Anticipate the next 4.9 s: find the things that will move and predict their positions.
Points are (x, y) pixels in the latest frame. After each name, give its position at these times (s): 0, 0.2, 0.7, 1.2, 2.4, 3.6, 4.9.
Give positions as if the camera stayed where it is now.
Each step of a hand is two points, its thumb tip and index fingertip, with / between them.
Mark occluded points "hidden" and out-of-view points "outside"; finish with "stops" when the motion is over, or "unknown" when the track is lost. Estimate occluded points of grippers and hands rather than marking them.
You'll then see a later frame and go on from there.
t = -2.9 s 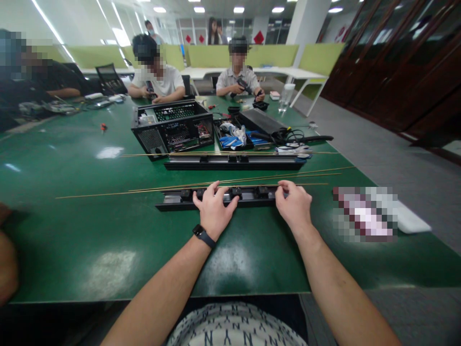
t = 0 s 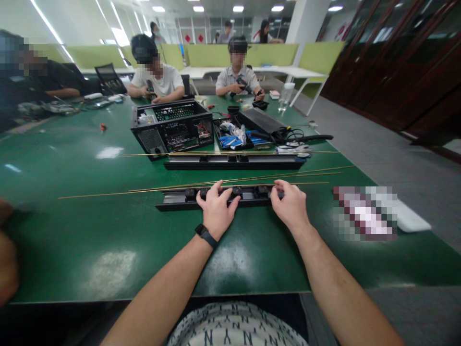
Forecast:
right hand: (274, 189)/(274, 183) (277, 188)/(275, 183) (284, 187)/(282, 182) (279, 188)/(279, 182) (278, 188)/(279, 182) (284, 187)/(283, 183) (280, 187)/(280, 182)

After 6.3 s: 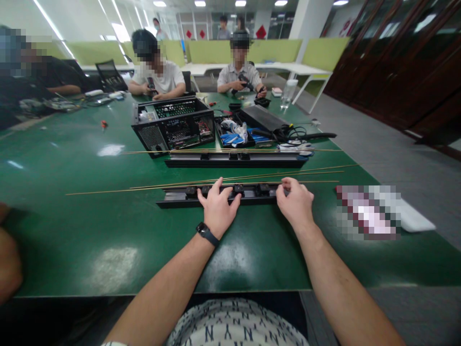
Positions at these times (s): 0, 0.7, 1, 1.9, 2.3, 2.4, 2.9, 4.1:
left hand: (238, 195)/(234, 190) (237, 196)/(233, 189) (219, 189)/(217, 181) (195, 190)/(194, 180) (194, 189)/(194, 180) (194, 189)/(194, 180) (191, 189)/(192, 180) (214, 193)/(214, 182)

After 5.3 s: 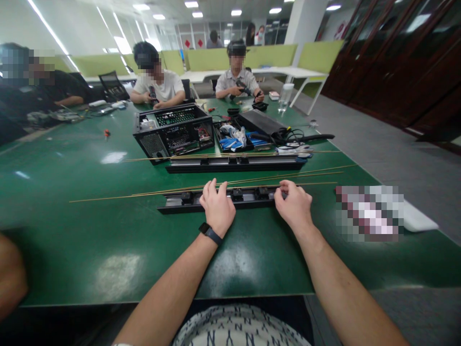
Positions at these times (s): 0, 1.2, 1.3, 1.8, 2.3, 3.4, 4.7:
long thin brass rod: (207, 189) (206, 190) (206, 190) (207, 190) (212, 189) (217, 189) (216, 190)
left hand: (224, 197)/(227, 184) (236, 196)/(237, 188) stops

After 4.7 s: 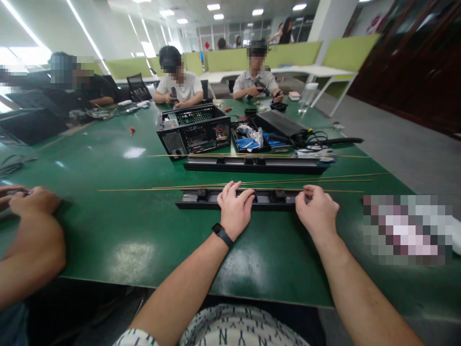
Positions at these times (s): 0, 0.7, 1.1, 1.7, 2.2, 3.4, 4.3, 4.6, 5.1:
long thin brass rod: (230, 189) (214, 188) (210, 189) (208, 189) (206, 189) (203, 188) (213, 188) (211, 189) (202, 189)
right hand: (302, 193)/(303, 188) (301, 193)/(301, 187) (293, 195)/(294, 188) (293, 195)/(294, 188) (295, 194)/(296, 188) (293, 194)/(294, 186) (290, 194)/(291, 189) stops

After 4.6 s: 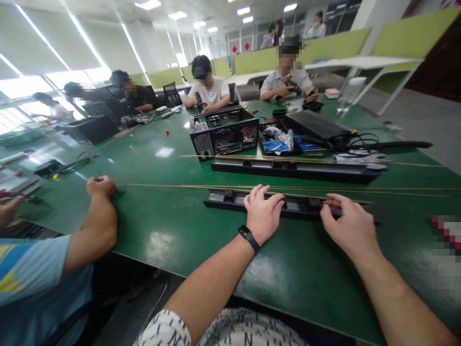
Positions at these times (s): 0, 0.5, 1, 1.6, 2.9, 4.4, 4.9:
long thin brass rod: (236, 190) (228, 190) (221, 190) (223, 190) (229, 190) stops
right hand: (324, 206)/(325, 196) (327, 205)/(326, 196) (327, 205)/(326, 196) (335, 204)/(334, 197) (341, 204)/(338, 198) (325, 202)/(328, 198) (325, 201)/(328, 198)

